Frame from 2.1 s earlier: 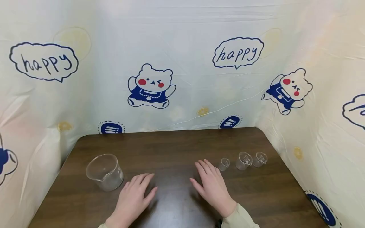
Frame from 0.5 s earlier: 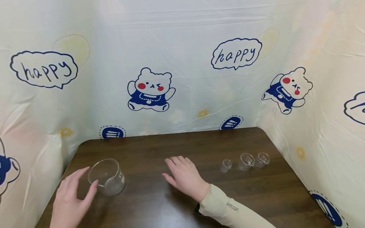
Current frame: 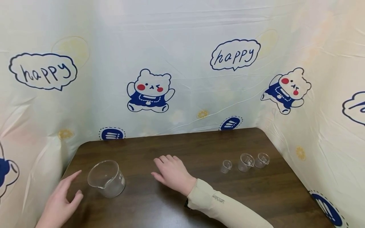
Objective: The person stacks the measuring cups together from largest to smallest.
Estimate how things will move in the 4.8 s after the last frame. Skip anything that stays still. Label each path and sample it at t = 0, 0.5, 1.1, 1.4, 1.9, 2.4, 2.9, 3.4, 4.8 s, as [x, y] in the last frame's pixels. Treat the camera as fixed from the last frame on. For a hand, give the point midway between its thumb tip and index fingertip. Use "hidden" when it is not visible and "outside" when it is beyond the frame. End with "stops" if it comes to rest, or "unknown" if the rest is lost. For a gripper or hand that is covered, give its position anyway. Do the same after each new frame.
large glass beaker: [107, 179] [107, 179] [107, 179] [108, 178] [107, 179] [110, 178] [116, 175] [125, 175] [155, 175]
left hand: [74, 180] [84, 182] [89, 180] [92, 180] [93, 179] [96, 176] [104, 175] [113, 175] [146, 175]
right hand: [148, 168] [131, 170] [116, 173] [113, 174] [108, 177] [111, 175] [117, 172] [126, 172] [157, 172]

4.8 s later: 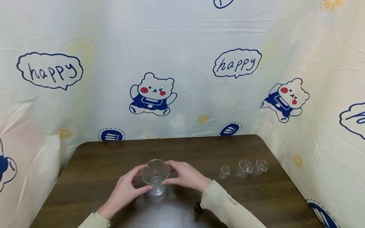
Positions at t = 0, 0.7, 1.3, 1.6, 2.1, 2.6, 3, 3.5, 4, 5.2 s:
large glass beaker: [156, 177] [172, 177] [179, 176] stops
left hand: [145, 177] [162, 174] [169, 173] [168, 173] [169, 174] [172, 174] stops
right hand: [157, 174] [172, 174] [179, 173] [179, 173] [179, 174] [179, 174] [179, 174] [183, 173] [205, 170] [243, 163]

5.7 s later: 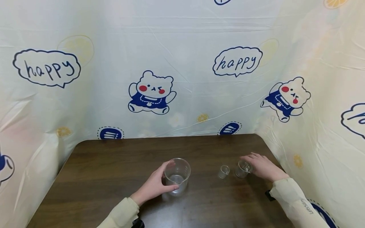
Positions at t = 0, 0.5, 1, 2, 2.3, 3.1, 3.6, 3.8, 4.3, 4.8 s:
medium glass beaker: [244, 168] [242, 169] [243, 169] [240, 169] [233, 168] [218, 167] [209, 166] [207, 165] [200, 163] [190, 163]
right hand: [241, 164] [240, 168] [240, 170] [235, 169] [229, 167] [214, 166] [205, 163] [203, 162] [195, 161] [185, 161]

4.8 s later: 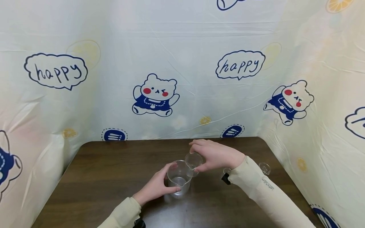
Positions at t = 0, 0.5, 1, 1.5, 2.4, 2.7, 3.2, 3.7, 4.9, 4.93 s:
medium glass beaker: [193, 164] [184, 166] [181, 170] [179, 175] [178, 178] stops
right hand: [188, 163] [179, 166] [176, 170] [174, 175] [173, 176] [172, 176] [172, 176] [172, 177] [179, 169] [180, 168]

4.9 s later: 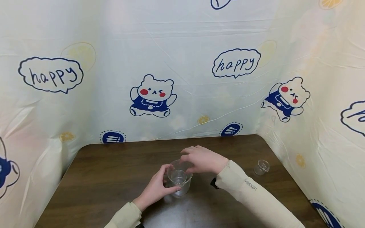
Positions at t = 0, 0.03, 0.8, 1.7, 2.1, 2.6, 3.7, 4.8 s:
right hand: [178, 169] [179, 169] [195, 164] [224, 162] [240, 163] [254, 163] [260, 164] [259, 169]

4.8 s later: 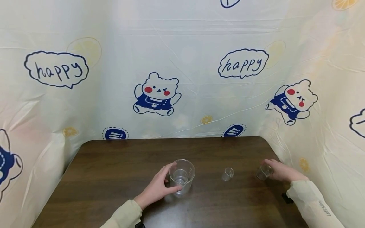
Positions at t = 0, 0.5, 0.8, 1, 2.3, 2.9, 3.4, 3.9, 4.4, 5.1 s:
small glass beaker: [264, 172] [265, 172] [265, 172] [264, 172] [260, 169] [256, 168] [253, 168] [250, 168] [246, 166] [241, 168]
right hand: [262, 171] [262, 172] [261, 171] [261, 171] [255, 169] [252, 167] [248, 167] [246, 167] [242, 166] [235, 167]

